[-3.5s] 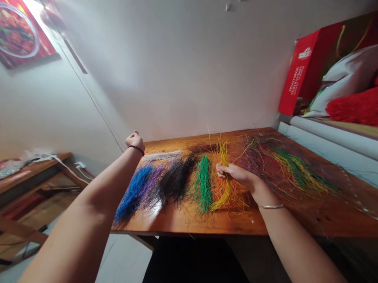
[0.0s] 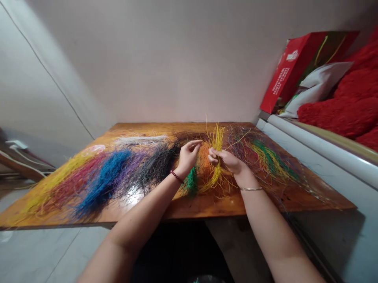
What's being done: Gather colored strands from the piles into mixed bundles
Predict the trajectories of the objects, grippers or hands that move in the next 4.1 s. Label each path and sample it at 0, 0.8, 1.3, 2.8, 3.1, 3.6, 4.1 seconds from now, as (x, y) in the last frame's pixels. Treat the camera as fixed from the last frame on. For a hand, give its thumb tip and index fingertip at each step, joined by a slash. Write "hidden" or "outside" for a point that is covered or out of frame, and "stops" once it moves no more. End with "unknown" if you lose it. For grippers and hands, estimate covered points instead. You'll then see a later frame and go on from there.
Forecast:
bundle of yellow strands: (217, 157) (217, 158) (222, 156) (229, 155) (233, 150) (236, 149) (238, 147)
left hand: (201, 143)/(202, 142) (178, 141)/(178, 143) (168, 141)/(168, 146) (178, 139)/(177, 144) (180, 140)/(179, 143) (186, 142)/(185, 143) (193, 128)/(194, 126)
right hand: (211, 150)/(215, 159) (211, 148)/(217, 157) (217, 143)/(223, 151) (227, 138)/(233, 146) (234, 137)/(240, 144) (235, 138)/(242, 144) (237, 135)/(241, 144)

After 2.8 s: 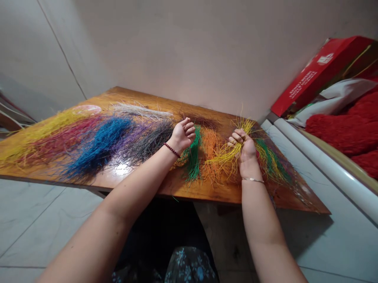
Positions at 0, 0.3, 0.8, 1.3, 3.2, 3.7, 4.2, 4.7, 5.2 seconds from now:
bundle of yellow strands: (237, 146) (243, 143) (245, 142) (249, 141) (248, 144) (251, 143) (253, 143) (248, 143) (248, 143)
left hand: (189, 118)/(187, 123) (190, 120)/(189, 123) (196, 124)/(195, 125) (203, 112)/(205, 109) (115, 114)/(107, 114) (202, 155)/(200, 152) (201, 154)/(195, 154) (203, 135)/(199, 136) (198, 108)/(195, 109)
right hand: (240, 129)/(244, 138) (247, 130)/(251, 138) (248, 131)/(253, 139) (252, 128)/(253, 138) (254, 131)/(257, 137) (255, 134)/(260, 139) (259, 134)/(262, 138) (251, 135)/(255, 138) (253, 132)/(255, 138)

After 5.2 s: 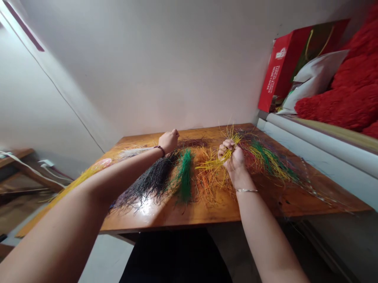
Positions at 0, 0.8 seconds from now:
bundle of yellow strands: (228, 153) (224, 146)
left hand: (179, 136)/(178, 137) (226, 154)/(224, 150)
right hand: (227, 142)/(233, 146) (221, 137)/(222, 148)

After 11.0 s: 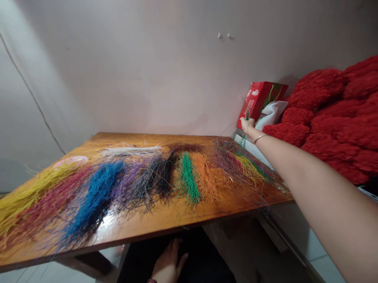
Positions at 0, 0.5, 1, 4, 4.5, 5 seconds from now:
bundle of green strands: hidden hidden (248, 129) (220, 157) (219, 157) (216, 157)
left hand: (183, 255)/(182, 244) (187, 255)/(191, 254) (185, 251)/(189, 252) unknown

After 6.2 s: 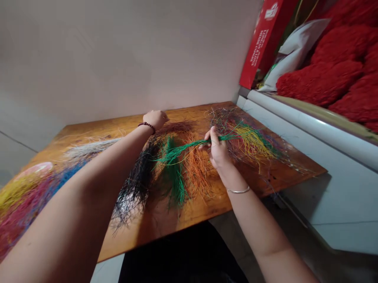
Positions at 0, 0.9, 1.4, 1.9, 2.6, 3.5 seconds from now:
left hand: (171, 119)/(169, 118) (204, 75)/(201, 86) (168, 119)/(169, 121) (188, 132)/(183, 134) (174, 164)/(172, 164) (98, 211)/(102, 208)
right hand: (213, 127)/(207, 140) (206, 132)/(199, 144) (211, 128)/(205, 139) (212, 127)/(207, 139) (212, 128)/(206, 139) (217, 125)/(213, 137)

